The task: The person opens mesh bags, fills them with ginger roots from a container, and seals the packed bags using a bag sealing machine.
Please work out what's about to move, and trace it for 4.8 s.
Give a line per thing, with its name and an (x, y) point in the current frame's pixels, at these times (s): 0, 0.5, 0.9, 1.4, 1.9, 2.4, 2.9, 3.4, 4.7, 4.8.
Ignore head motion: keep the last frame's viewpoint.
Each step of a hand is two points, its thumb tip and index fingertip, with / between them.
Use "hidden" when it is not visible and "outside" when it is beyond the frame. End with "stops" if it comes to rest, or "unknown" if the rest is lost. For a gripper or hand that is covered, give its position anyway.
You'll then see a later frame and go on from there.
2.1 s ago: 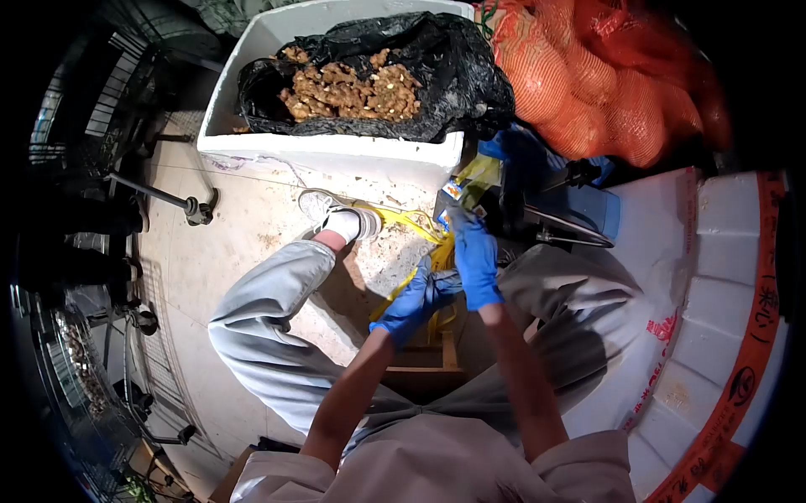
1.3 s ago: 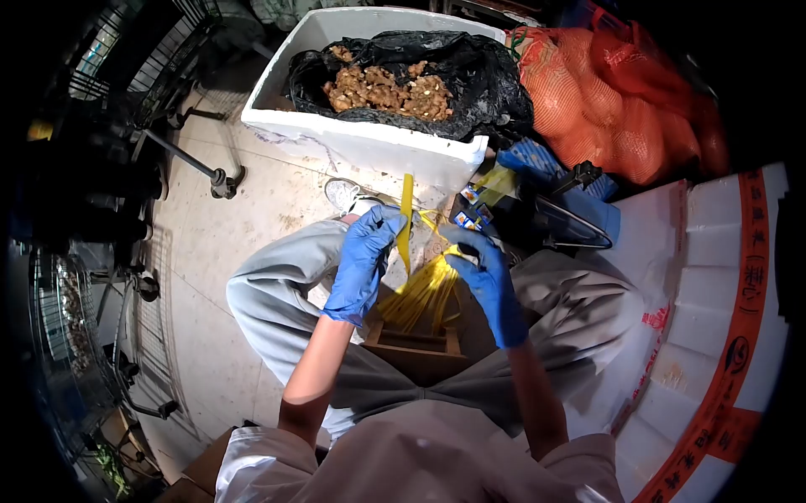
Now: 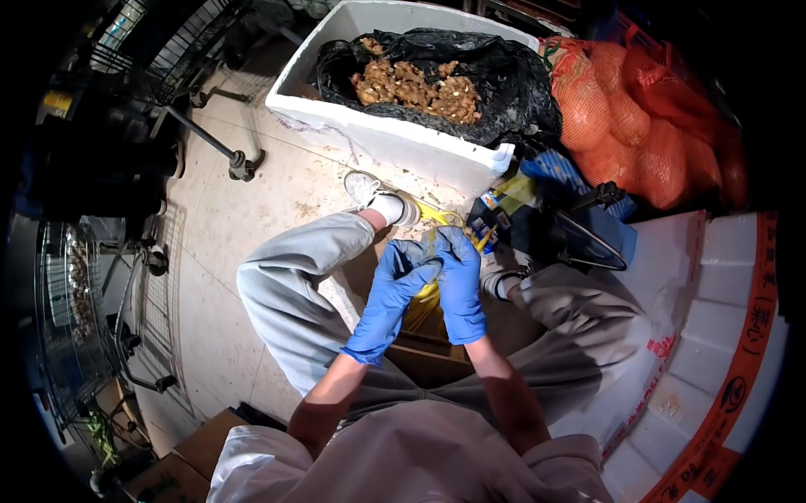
yellow mesh bag: (431, 244) (419, 277) (411, 271) (412, 276) (416, 280) (417, 303) (425, 299) (436, 290) stops
left hand: (433, 266)/(424, 251) (424, 288)/(427, 282) (402, 269)/(403, 260) (371, 239)/(380, 230) (385, 260)/(388, 251) (399, 283)/(398, 273) (412, 300)/(408, 284) (409, 289)/(413, 275) (406, 286)/(426, 281) (401, 294)/(423, 285)
right hand: (437, 239)/(436, 231) (413, 255)/(411, 246) (408, 283)/(416, 265) (435, 276)/(434, 260) (439, 276)/(429, 272) (432, 314)/(433, 295) (447, 304)/(446, 293) (458, 282)/(458, 274) (457, 278)/(450, 260) (459, 280)/(453, 262)

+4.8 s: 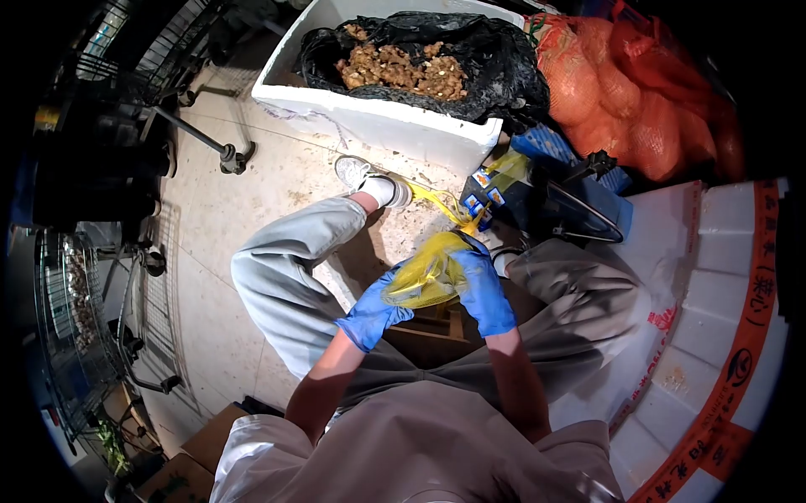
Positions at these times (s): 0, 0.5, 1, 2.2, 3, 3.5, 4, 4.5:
yellow mesh bag: (427, 272) (428, 291) (435, 218) (357, 188) (368, 207) (367, 216) (365, 214) (339, 224)
large branching ginger root: (434, 79) (434, 79) (434, 79) (434, 79) (434, 79) (434, 79) (434, 79) (427, 22)
left hand: (392, 271)/(414, 262) (428, 296)/(441, 280) (485, 199)/(496, 151) (358, 175)/(363, 167) (373, 187)/(380, 180) (368, 199)/(371, 192) (364, 201)/(369, 191) (326, 200)/(347, 188)
right hand: (451, 255)/(444, 238) (441, 259)/(434, 236) (387, 321)/(377, 297) (439, 76)/(443, 66) (451, 19)/(447, 6) (450, 47)/(458, 44) (442, 55)/(422, 52) (439, 9)/(434, 11)

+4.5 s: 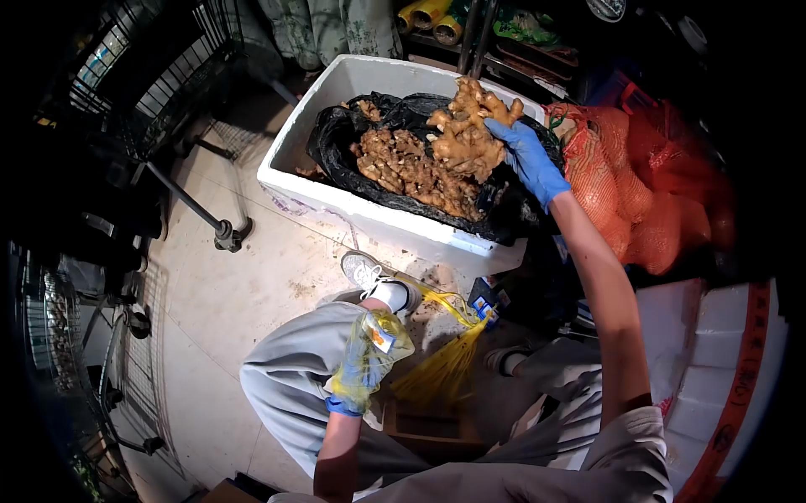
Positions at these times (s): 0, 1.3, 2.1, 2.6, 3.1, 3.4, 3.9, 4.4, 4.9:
yellow mesh bag: (369, 357) (443, 195) (429, 200) (396, 171) (372, 322) (354, 365) (337, 383) (329, 378) (345, 410)
large branching ginger root: (471, 131) (556, 163) (553, 181) (536, 160) (585, 294) (541, 324) (536, 303) (534, 292) (492, 411)
left hand: (357, 334)/(375, 316) (500, 194)/(520, 152) (495, 194)/(532, 160) (443, 145)/(462, 108) (418, 347)/(441, 230) (385, 381)/(412, 266) (341, 341)/(387, 307) (340, 341)/(377, 290) (401, 418)/(424, 325)
right hand: (492, 123)/(482, 121) (547, 162)/(563, 147) (553, 201)/(556, 165) (550, 179)/(553, 149) (620, 270)/(586, 226) (586, 295)/(535, 275) (512, 291)/(478, 315) (549, 289)/(476, 287) (507, 395)/(461, 356)

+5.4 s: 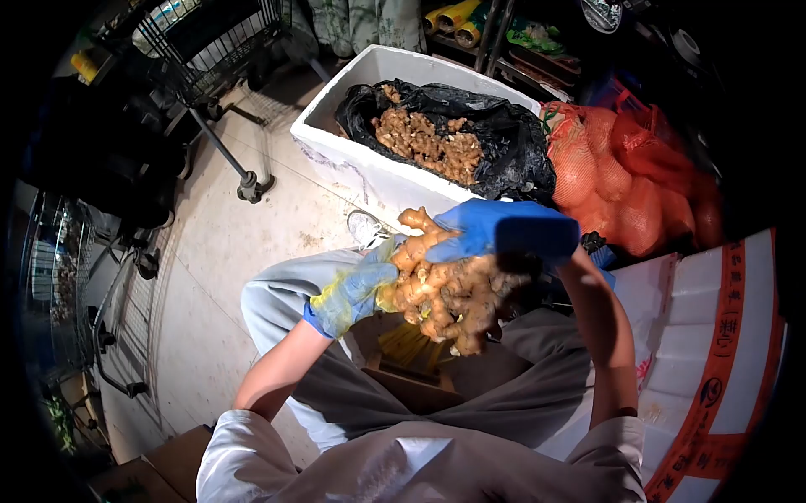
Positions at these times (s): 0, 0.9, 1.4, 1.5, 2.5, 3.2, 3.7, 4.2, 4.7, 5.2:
yellow mesh bag: (356, 288) (368, 322) (363, 322) (360, 313) (372, 273) (378, 286) (379, 287) (378, 324) (382, 325) (391, 322)
large branching ginger root: (451, 283) (459, 335) (452, 348) (439, 341) (386, 195) (378, 226) (383, 234) (434, 343) (426, 352) (425, 361)
left hand: (405, 274)/(421, 244) (408, 332)/(431, 285) (409, 339)/(435, 283) (399, 329)/(421, 282) (338, 238)/(350, 212) (341, 272)/(338, 248) (342, 271)/(337, 247) (386, 330)/(412, 295) (400, 338)/(422, 295) (383, 354)/(419, 314)
right hand: (459, 246)/(439, 230) (394, 255)/(369, 262) (400, 281)/(377, 281) (396, 274)/(374, 270) (417, 268)/(393, 263) (432, 270)/(426, 263) (455, 272)/(449, 263) (452, 261)/(431, 261) (392, 277)/(387, 277) (424, 309)/(410, 297)

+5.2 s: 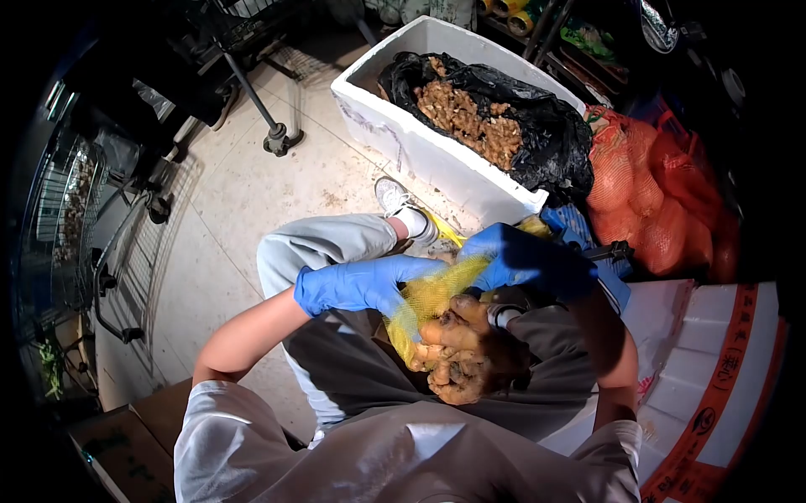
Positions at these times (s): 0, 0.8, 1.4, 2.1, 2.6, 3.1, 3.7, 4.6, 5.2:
yellow mesh bag: (432, 296) (447, 304) (446, 289) (419, 198) (403, 217) (423, 253) (447, 257) (428, 276) (457, 315)
large branching ginger root: (463, 342) (460, 338) (445, 291) (421, 196) (419, 206) (425, 243) (441, 254) (441, 254) (462, 309)
left hand: (423, 329)/(462, 291) (408, 314)/(439, 273) (393, 281)/(409, 243) (394, 218)/(384, 194) (368, 231)/(362, 193) (367, 261)/(366, 211) (377, 274)/(377, 219) (366, 300)/(399, 289) (415, 323)/(430, 326)
right hand: (468, 287)/(453, 273) (494, 274)/(482, 251) (519, 297)/(522, 276) (468, 207)/(477, 198) (444, 277)/(438, 268) (497, 327)/(509, 307) (572, 247)/(578, 236) (500, 295)/(490, 282) (498, 318)/(478, 312)

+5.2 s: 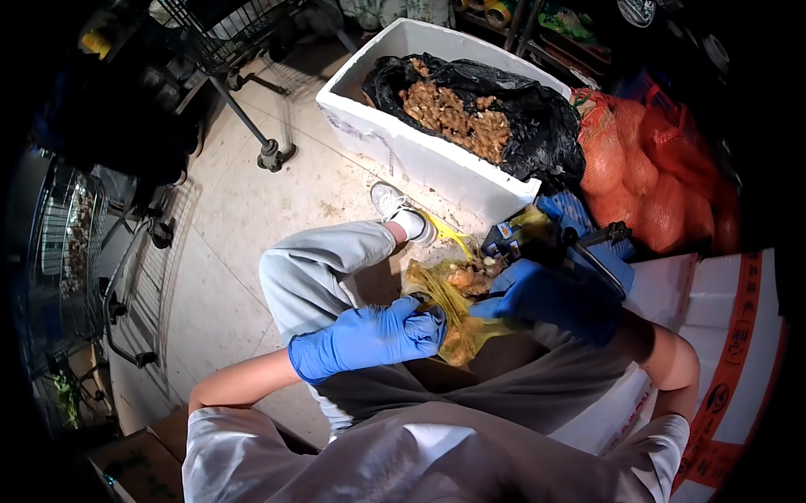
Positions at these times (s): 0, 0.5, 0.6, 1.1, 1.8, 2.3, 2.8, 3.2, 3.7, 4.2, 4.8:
yellow mesh bag: (453, 312) (460, 293) (463, 300) (460, 276) (454, 276) (440, 279) (439, 302) (444, 313) (444, 317) (449, 319) (451, 322)
large branching ginger root: (457, 306) (460, 293) (463, 300) (458, 281) (451, 280) (439, 283) (433, 304) (447, 312) (450, 315) (451, 321) (451, 324)
left hand: (412, 323)/(427, 325) (426, 318)/(440, 313) (432, 324)/(447, 318) (425, 315)/(444, 308) (416, 331)/(412, 294) (414, 327)/(408, 287) (409, 336)/(408, 297) (404, 352)/(417, 315) (396, 348)/(425, 340) (379, 368)/(388, 366) (381, 357)/(390, 361)
right hand: (495, 311)/(474, 307) (484, 265)/(475, 265) (472, 270)/(469, 271) (471, 231)/(473, 217) (543, 206)/(521, 208) (479, 311)/(476, 273) (480, 338)/(474, 324) (480, 330)/(480, 316) (477, 339)/(469, 326) (532, 269)/(522, 257) (531, 278)/(539, 266)

